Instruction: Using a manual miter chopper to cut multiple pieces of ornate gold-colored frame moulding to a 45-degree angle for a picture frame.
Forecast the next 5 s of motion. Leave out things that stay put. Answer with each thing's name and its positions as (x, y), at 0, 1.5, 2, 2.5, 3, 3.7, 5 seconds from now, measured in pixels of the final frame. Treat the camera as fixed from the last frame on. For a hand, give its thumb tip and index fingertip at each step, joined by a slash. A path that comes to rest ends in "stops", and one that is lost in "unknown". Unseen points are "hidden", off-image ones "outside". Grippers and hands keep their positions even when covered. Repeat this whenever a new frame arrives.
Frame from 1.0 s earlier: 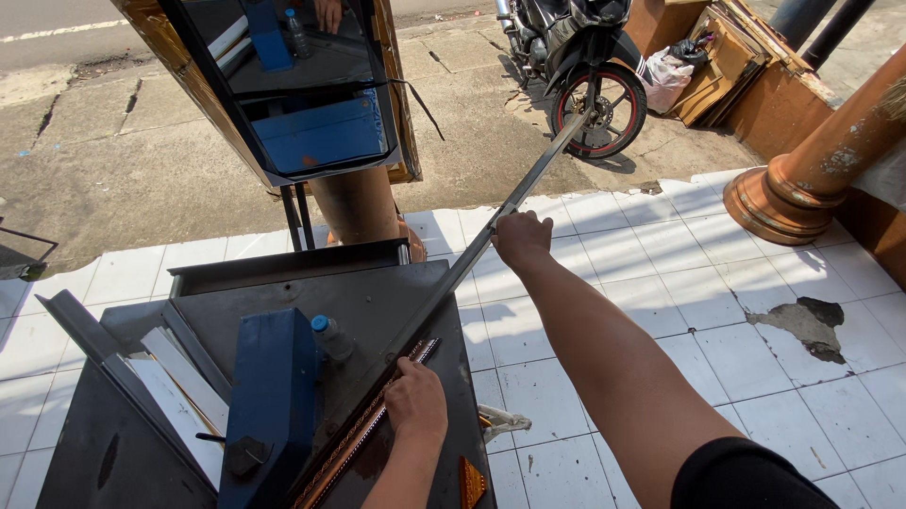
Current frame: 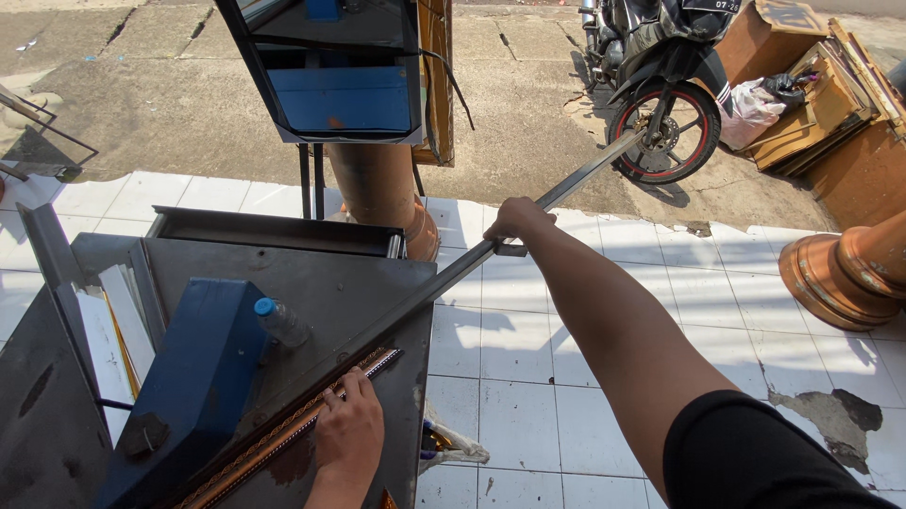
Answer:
short ornate moulding strip: (290, 431) (269, 450) (275, 448) (277, 442) (279, 440) (281, 437) (278, 508)
metal sliding length stop: (510, 242) (391, 331) (392, 336) (387, 337) (387, 336) (405, 316) (392, 328)
left hand: (368, 403)/(355, 369) (355, 404)/(351, 374) (359, 406)/(354, 381) (358, 407)/(355, 383) (362, 405)/(359, 384) (364, 398)/(359, 379) outside/(269, 490)
right hand: (489, 239)/(507, 235) (371, 294)/(386, 275) (358, 317)/(376, 304) (355, 342)/(386, 304) (354, 335)/(391, 306) (393, 299)/(413, 282) outside/(334, 507)

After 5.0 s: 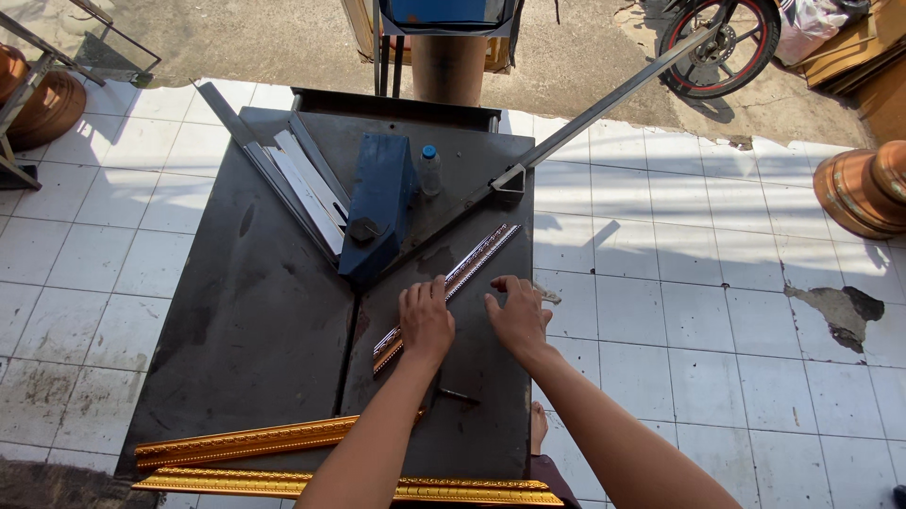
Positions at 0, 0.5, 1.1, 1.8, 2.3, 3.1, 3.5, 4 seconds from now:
short ornate moulding strip: (446, 294) (446, 306) (460, 320) (460, 320) (454, 310) (375, 406) (339, 405) (293, 409)
medium gold moulding strip: (276, 440) (276, 440) (276, 440) (276, 440) (287, 429) (286, 434) (286, 434) (261, 353)
long gold moulding strip: (348, 488) (310, 482) (342, 453) (345, 438) (358, 444) stops
left hand: (445, 314)/(441, 280) (424, 352)/(431, 322) outside outside (350, 441)/(347, 420) (307, 408)/(319, 392) (292, 424)/(297, 402) (263, 361)/(279, 352)
right hand: (487, 296)/(494, 286) (439, 502)/(421, 476) (451, 450)/(434, 437) (389, 459)/(375, 446) (443, 334)/(422, 318) (348, 414)/(340, 397) (332, 439)/(336, 427) (336, 380)/(346, 379)

